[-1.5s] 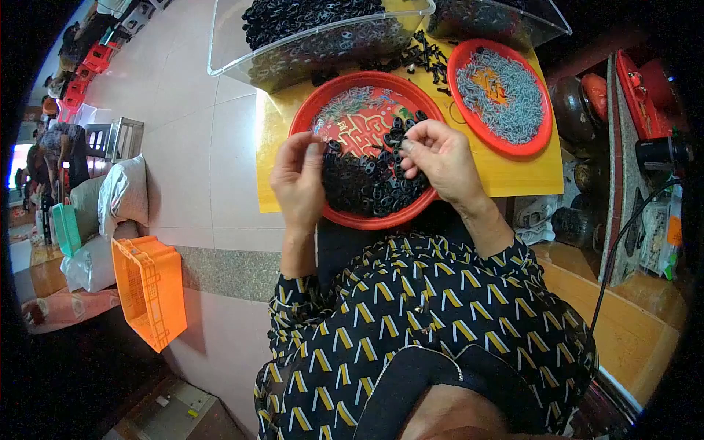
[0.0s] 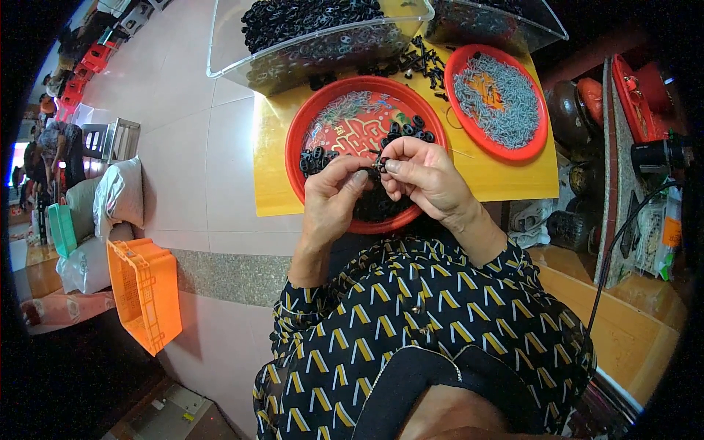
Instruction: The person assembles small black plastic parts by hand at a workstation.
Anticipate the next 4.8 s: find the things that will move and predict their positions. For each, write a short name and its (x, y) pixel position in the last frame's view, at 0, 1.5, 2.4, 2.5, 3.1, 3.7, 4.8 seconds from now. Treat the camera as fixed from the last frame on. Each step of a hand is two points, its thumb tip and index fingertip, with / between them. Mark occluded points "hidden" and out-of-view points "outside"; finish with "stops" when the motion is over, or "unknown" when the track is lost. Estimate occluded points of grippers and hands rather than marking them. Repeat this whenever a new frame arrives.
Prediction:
left hand: (365, 174)/(371, 164) (362, 180)/(358, 161) (374, 185)/(371, 168) (375, 185)/(371, 167) (376, 185)/(374, 169) (383, 181)/(381, 167) (351, 184)/(346, 169)
right hand: (392, 163)/(385, 161) (382, 169)/(383, 163) (384, 175)/(385, 170) (384, 175)/(385, 170) (386, 172)/(383, 171) (389, 171)/(387, 170) outside

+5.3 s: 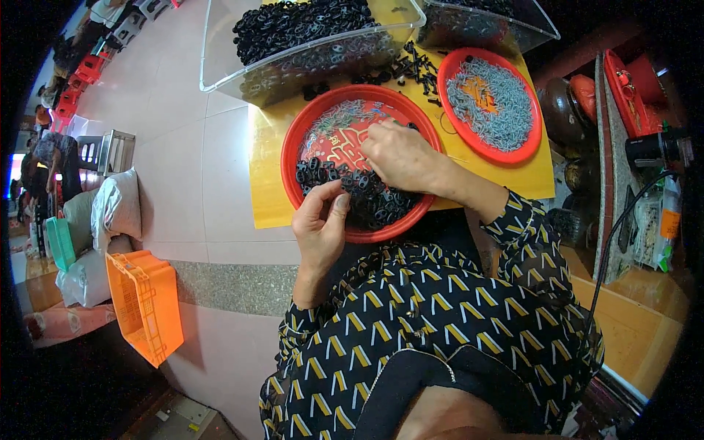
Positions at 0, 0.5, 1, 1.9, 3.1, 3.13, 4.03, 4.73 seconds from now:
small black plastic lever piece: hidden hidden (378, 155) (374, 162) (382, 172) (381, 173) (379, 170) (373, 178)
left hand: (344, 197)/(340, 186) (344, 197)/(340, 187) (340, 194)/(337, 185) (311, 159)/(308, 152) (327, 144)/(330, 136) (325, 147)/(329, 138) (356, 169)/(357, 169) (355, 177)/(360, 179)
right hand: (376, 158)/(375, 152) (395, 113)/(397, 112) (378, 143)/(377, 137) (382, 164)/(381, 155) (392, 170)/(388, 165) (392, 170)/(388, 165) (387, 169)/(377, 159) (381, 173)/(375, 169)

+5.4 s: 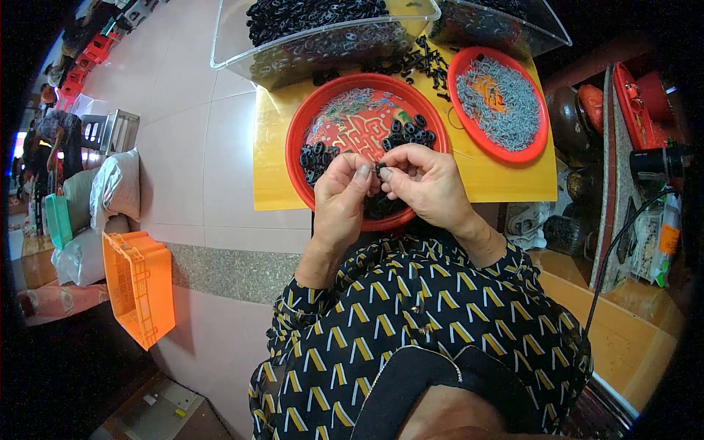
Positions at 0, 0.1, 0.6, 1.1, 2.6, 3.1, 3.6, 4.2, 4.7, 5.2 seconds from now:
black oval plastic piece: hidden hidden hidden hidden (368, 169) (371, 171) (376, 173) (379, 178) stops
left hand: (365, 165)/(369, 166) (366, 166)/(370, 167) (372, 167)/(377, 170) (381, 164)/(384, 167) (366, 177)/(365, 155) (372, 181)/(368, 162) (378, 182)/(373, 164) (381, 186)/(378, 172) stops
right hand: (385, 173)/(381, 162) (385, 173)/(381, 162) (387, 172)/(384, 171) (389, 168)/(385, 164) (390, 163)/(390, 164) (390, 167)/(390, 164) (388, 171)/(388, 170) stops

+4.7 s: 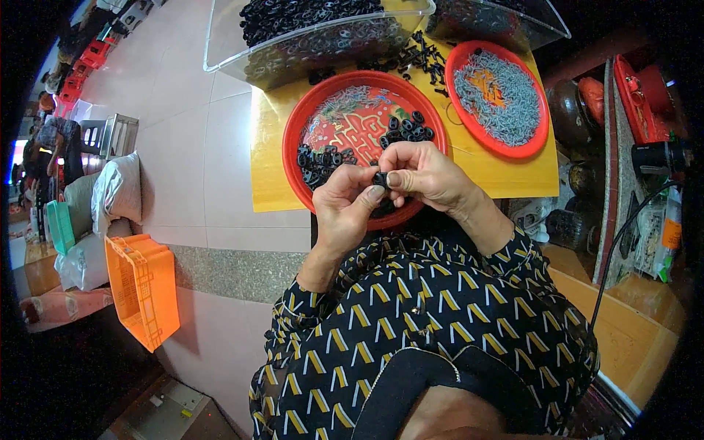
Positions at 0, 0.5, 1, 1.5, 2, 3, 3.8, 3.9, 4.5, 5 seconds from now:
left hand: (381, 189)/(380, 175) (382, 187)/(376, 172) (378, 180)/(373, 161) (382, 187)/(378, 170) (389, 190)/(383, 165) (301, 160)/(296, 149) (318, 147)/(313, 138) (316, 144)/(315, 136) (359, 163)/(362, 153) (368, 173)/(370, 166)
right hand: (391, 179)/(388, 174) (387, 176)/(385, 171) (398, 162)/(386, 163) (392, 168)/(388, 172) (388, 173)/(390, 176) (341, 150)/(327, 145) (351, 151)/(341, 140) (358, 144)/(351, 135) (394, 165)/(392, 157) (390, 179)/(389, 169)

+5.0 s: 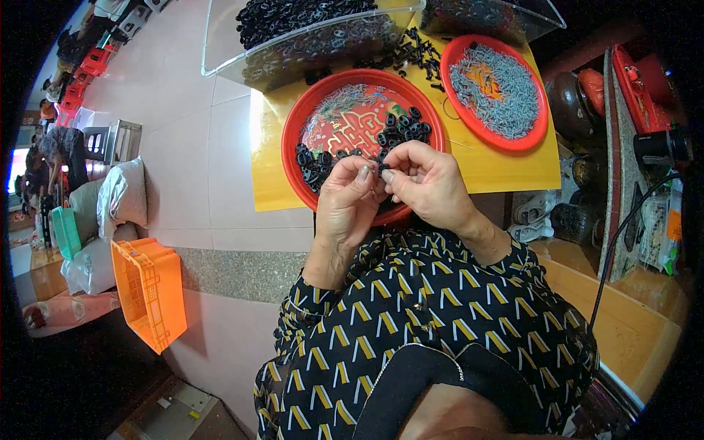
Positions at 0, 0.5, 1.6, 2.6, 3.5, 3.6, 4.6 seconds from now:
small black plastic lever piece: (383, 168) (381, 168) (391, 165) (395, 159) (391, 158) (390, 159) (385, 165)
small silver wire spring: (374, 164) (374, 166) (389, 165) hidden hidden hidden hidden
black oval plastic piece: hidden hidden hidden (353, 154) (368, 164) (366, 165) (376, 169)
left hand: (364, 170)/(367, 163) (365, 170)/(368, 164) (386, 169)/(387, 164) (351, 161)/(349, 152) (374, 176)/(366, 155) (374, 177)/(365, 154) (380, 182)/(371, 159)
right hand: (387, 175)/(385, 165) (385, 174)/(384, 169) (397, 168)/(395, 167) (400, 161)/(398, 157) (397, 157)/(397, 157) (397, 157)/(397, 157) (390, 167)/(391, 163)

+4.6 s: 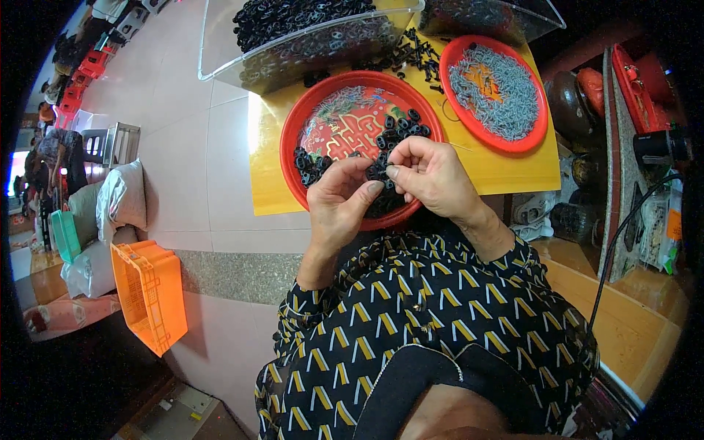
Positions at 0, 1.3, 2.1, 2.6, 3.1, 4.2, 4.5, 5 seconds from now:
small black plastic lever piece: (385, 168) (393, 185) (377, 173) (382, 176) hidden hidden hidden hidden
black oval plastic piece: (375, 173) (389, 187) (376, 173) (379, 179) hidden hidden hidden hidden
left hand: (380, 186)/(370, 162) (391, 195)/(387, 175) (380, 187)/(371, 162) (383, 191)/(376, 168) (379, 192)/(371, 168) (333, 134)/(331, 130) (338, 137)/(333, 124) (333, 134)/(332, 128)
right hand: (390, 171)/(391, 166) (399, 184)/(396, 180) (398, 162)/(391, 168) (390, 170)/(386, 177) (417, 129)/(418, 133) (367, 154)/(360, 149) (369, 153)/(364, 148) (391, 147)/(386, 138)

